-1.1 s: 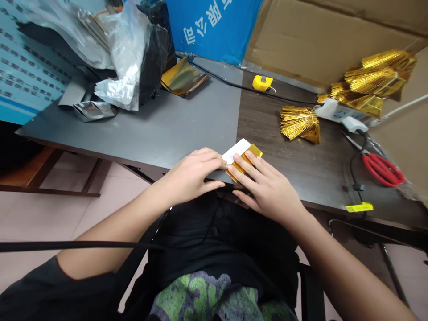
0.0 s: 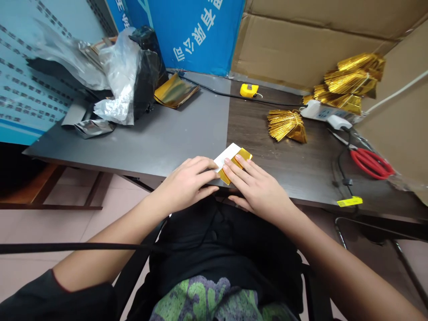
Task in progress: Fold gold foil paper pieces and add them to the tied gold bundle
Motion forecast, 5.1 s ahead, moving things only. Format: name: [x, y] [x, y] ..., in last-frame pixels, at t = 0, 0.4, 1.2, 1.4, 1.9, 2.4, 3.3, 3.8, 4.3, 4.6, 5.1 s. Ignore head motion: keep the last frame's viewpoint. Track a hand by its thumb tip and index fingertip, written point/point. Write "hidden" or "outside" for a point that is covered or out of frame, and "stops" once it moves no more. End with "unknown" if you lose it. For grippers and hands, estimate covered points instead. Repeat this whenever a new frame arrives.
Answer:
gold foil paper piece with white backing: [231, 162] [231, 162] [231, 161] [231, 161] [231, 162] [230, 165] [233, 170] [234, 167] [235, 159] [234, 153] [234, 150]
left hand: [217, 186]/[216, 180] [222, 188]/[230, 182] [223, 185]/[231, 184] [223, 186]/[228, 187] [224, 188]/[230, 188] [216, 186]/[218, 183] [217, 185]/[220, 184] [231, 163]/[234, 164] [227, 143]/[230, 142] [222, 136]/[226, 139] [226, 137]/[226, 139]
right hand: [229, 195]/[224, 167] [235, 193]/[223, 167] [234, 197]/[224, 167] [225, 201]/[226, 164] [244, 163]/[250, 145] [236, 183]/[234, 158] [240, 190]/[235, 179] [236, 174]/[235, 173] [246, 152]/[233, 154] [242, 151]/[232, 151] [242, 146]/[232, 148]

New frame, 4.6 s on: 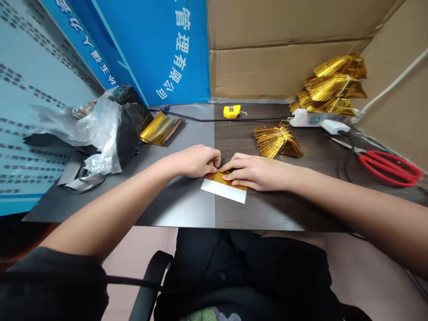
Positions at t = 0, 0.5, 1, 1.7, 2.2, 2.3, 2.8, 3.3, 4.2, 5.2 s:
left hand: [210, 167]/[215, 169] [214, 169]/[214, 171] [211, 172]/[218, 171] [209, 172]/[211, 176] [210, 172]/[210, 180] [210, 172]/[212, 179] [207, 175]/[209, 177] stops
right hand: [232, 183]/[223, 183] [231, 178]/[222, 180] [229, 175]/[220, 183] [226, 172]/[215, 170] [229, 174]/[218, 180] [229, 176]/[218, 183] [229, 176]/[220, 181] [229, 173]/[214, 178] [228, 179]/[211, 178] [230, 182]/[215, 178]

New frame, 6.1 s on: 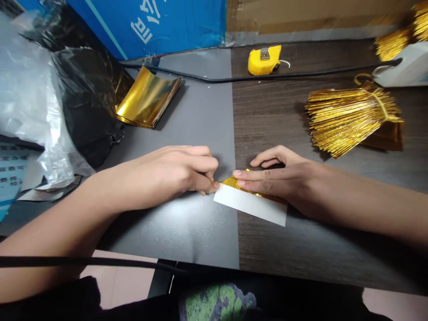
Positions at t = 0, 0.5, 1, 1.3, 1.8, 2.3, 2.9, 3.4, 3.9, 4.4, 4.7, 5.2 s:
gold foil paper piece with white backing: [251, 197] [253, 206] [252, 204] [258, 201] [245, 200] [252, 208] [251, 202] [251, 184] [245, 183] stops
left hand: [215, 184]/[209, 197] [226, 191]/[232, 178] [240, 215]/[253, 179] [238, 217]/[254, 181] [230, 229]/[251, 187] [248, 291]/[247, 245] [252, 246]/[239, 241] [248, 207]/[236, 204] [239, 203]/[227, 203] [238, 200]/[226, 203] [238, 195]/[224, 202] [237, 192]/[221, 200]
right hand: [263, 194]/[232, 192] [264, 203]/[240, 195] [271, 195]/[251, 186] [289, 192]/[264, 189] [273, 205]/[254, 187] [268, 217]/[271, 209] [263, 217]/[281, 209] [257, 214]/[255, 212] [253, 203]/[263, 211] [251, 197]/[265, 213] [250, 196]/[267, 212] [249, 192]/[264, 209]

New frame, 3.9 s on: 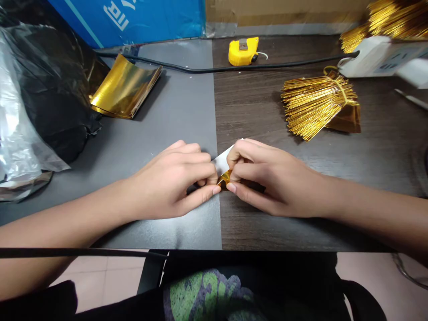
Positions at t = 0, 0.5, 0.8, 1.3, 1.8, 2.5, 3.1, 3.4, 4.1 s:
left hand: [218, 187]/[208, 189] [218, 184]/[207, 189] [217, 179]/[205, 189] [217, 177]/[203, 187] [217, 177]/[204, 188] [216, 178]/[199, 192] [209, 186]/[197, 176] [207, 202]/[213, 185] [214, 214]/[219, 193]
right hand: [232, 185]/[242, 193] [230, 181]/[243, 194] [230, 180]/[245, 194] [228, 176]/[242, 191] [231, 175]/[241, 190] [231, 177]/[231, 187] [229, 181]/[240, 192] [229, 181]/[240, 192] [243, 188]/[233, 188]

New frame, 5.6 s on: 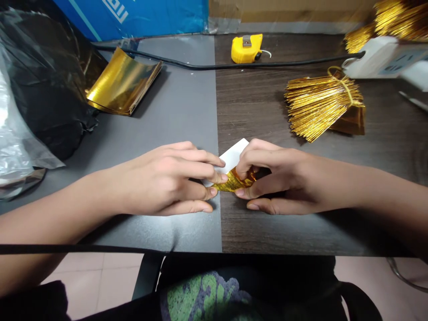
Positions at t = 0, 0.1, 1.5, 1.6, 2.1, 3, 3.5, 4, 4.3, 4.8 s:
gold foil paper piece with white backing: [231, 170] [231, 170] [225, 207] [225, 213] [234, 190] [237, 180] stops
left hand: [211, 210]/[209, 200] [209, 210]/[210, 200] [239, 256]/[216, 253] [237, 256]/[218, 255] [238, 225]/[228, 217] [236, 201]/[224, 202] [235, 199]/[224, 200] [233, 198]/[222, 198] [232, 197]/[222, 200] [229, 195]/[221, 195]
right hand: [252, 212]/[245, 206] [252, 212]/[245, 205] [245, 234]/[237, 218] [245, 239]/[239, 222] [241, 212]/[238, 199] [245, 206]/[242, 205] [244, 204]/[242, 205] [240, 204]/[242, 203] [238, 201]/[241, 202] [238, 201]/[238, 203]

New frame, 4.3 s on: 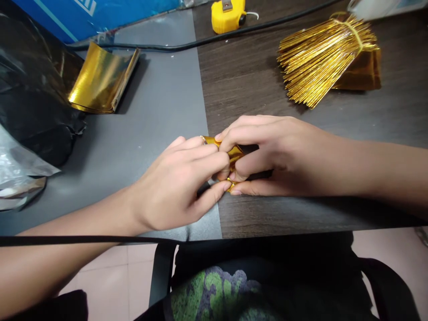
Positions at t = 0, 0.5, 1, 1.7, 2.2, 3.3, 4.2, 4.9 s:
gold foil paper piece with white backing: [228, 160] [227, 160] [227, 161] [225, 160] [220, 166] [230, 179] [237, 182] [232, 182]
left hand: [225, 181]/[215, 185] [223, 180]/[215, 181] [221, 179]/[214, 182] [222, 179]/[214, 179] [212, 180]/[200, 175] [217, 192]/[221, 189] [226, 204]/[244, 174] [225, 203]/[227, 181]
right hand: [232, 184]/[238, 185] [230, 184]/[234, 187] [229, 185]/[235, 189] [228, 189]/[241, 187] [229, 189]/[243, 185] [237, 153]/[242, 154] [256, 160]/[260, 162] [260, 226]/[248, 202]

